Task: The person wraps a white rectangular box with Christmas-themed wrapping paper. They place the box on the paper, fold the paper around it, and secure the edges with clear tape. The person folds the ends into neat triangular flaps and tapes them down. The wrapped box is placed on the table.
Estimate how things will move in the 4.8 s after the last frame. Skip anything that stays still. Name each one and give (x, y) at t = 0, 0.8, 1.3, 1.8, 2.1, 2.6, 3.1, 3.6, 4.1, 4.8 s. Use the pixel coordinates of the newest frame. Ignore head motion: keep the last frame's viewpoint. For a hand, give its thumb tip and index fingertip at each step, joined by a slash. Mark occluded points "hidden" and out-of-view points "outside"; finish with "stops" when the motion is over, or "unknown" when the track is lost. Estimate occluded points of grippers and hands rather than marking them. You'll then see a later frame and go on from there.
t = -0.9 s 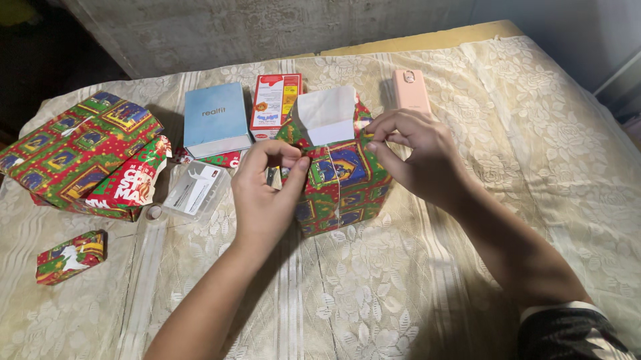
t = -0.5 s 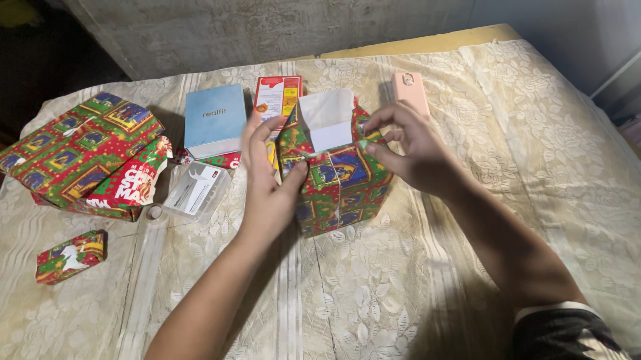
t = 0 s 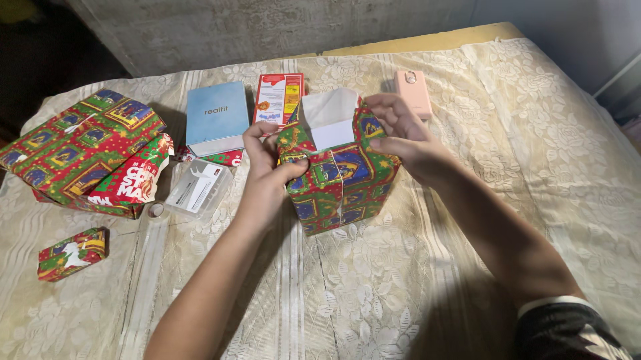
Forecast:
box in Christmas wrapping paper: (340, 173) (341, 175) (343, 176) (342, 177) (343, 181) (348, 181) (346, 181) (350, 184) (347, 185) (350, 181)
left hand: (301, 166)/(280, 127) (304, 177)/(305, 130) (304, 183)/(301, 118) (305, 174)/(287, 116) (315, 182)/(290, 131) (317, 182)/(304, 142) (311, 175)/(304, 155) (313, 177)/(313, 165) (310, 179)/(313, 168) (331, 215)/(321, 167)
right hand: (377, 147)/(370, 108) (379, 159)/(350, 120) (377, 168)/(344, 107) (368, 123)/(361, 119) (354, 127)/(357, 118) (368, 127)/(366, 125) (366, 135)/(363, 132) (376, 146)/(364, 143) (377, 171)/(366, 156) (378, 157)/(367, 146)

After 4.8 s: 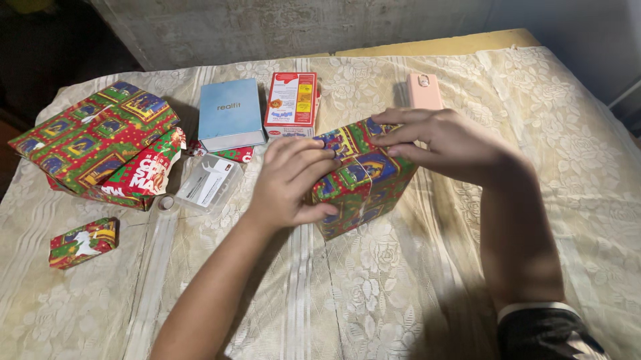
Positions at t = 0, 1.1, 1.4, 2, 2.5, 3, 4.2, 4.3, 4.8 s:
box in Christmas wrapping paper: (361, 177) (361, 168) (350, 171) (351, 172) (352, 174) (355, 172) (347, 184) stops
piece of clear tape: hidden hidden hidden hidden hidden (163, 162) (343, 158) (343, 159) hidden
left hand: (340, 210)/(331, 162) (343, 188)/(340, 161) (345, 199)/(333, 163) (346, 201)/(330, 164) (346, 201)/(332, 163) (348, 199)/(333, 162) (341, 204)/(327, 165) (343, 205)/(327, 165) (341, 204)/(316, 159)
right hand: (390, 155)/(378, 143) (162, 217)/(162, 215) (174, 222)/(166, 219) (172, 216)/(164, 207) (188, 206)/(181, 198) (174, 196)/(168, 180) (358, 162)/(353, 149) (361, 166)/(351, 152) (374, 196)/(354, 159)

